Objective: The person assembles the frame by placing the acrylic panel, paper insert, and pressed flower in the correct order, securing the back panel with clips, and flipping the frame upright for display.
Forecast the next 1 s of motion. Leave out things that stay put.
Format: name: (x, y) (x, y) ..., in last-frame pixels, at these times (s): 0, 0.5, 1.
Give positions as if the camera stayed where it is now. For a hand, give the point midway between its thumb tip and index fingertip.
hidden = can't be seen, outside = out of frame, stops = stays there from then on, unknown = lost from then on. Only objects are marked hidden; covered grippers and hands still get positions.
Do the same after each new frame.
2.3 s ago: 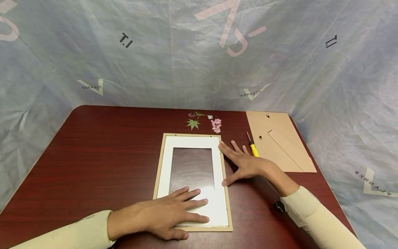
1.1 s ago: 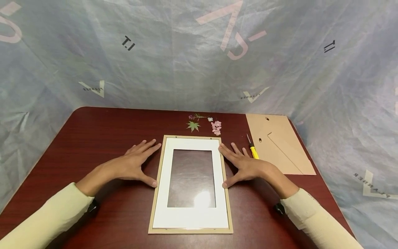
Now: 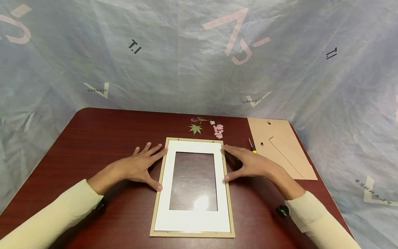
right hand: (225, 160) (231, 127) unknown

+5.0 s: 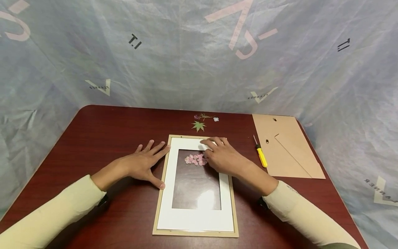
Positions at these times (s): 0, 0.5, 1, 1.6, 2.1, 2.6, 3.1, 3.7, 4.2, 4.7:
small pale blue pressed flower: (216, 119) (216, 119) (216, 119) (216, 119) (216, 119) (216, 120) (219, 124) (228, 132) stops
right hand: (209, 157) (208, 163) (205, 165) (204, 163) (216, 134) (221, 119) (223, 125) (233, 130) stops

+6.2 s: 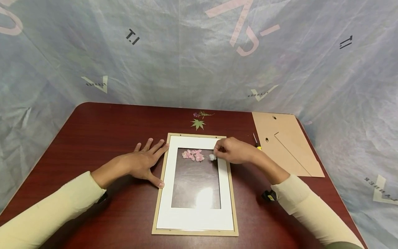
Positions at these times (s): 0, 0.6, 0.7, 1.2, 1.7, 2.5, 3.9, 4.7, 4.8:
right hand: (217, 155) (214, 161) (213, 161) (215, 153) (225, 135) (213, 125) (206, 124) (208, 123) (210, 123)

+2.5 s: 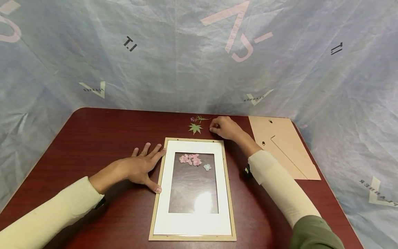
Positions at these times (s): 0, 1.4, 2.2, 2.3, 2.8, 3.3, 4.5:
green pressed maple leaf: (195, 128) (198, 128) (198, 126) (200, 126) (199, 140) (190, 164) (186, 176)
right hand: (211, 129) (203, 128) (205, 127) (207, 127) (208, 140) (200, 164) (196, 177)

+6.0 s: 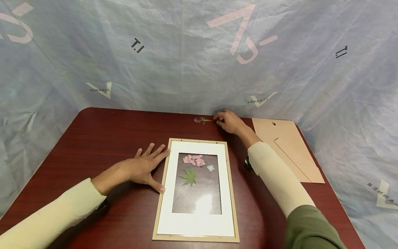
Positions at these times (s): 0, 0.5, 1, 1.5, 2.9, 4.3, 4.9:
purple pressed flower sprig: (202, 120) (204, 122) (207, 118) (207, 123) (189, 195) stops
right hand: (216, 121) (217, 124) (219, 124) (218, 133) (211, 193) (278, 147) (285, 145)

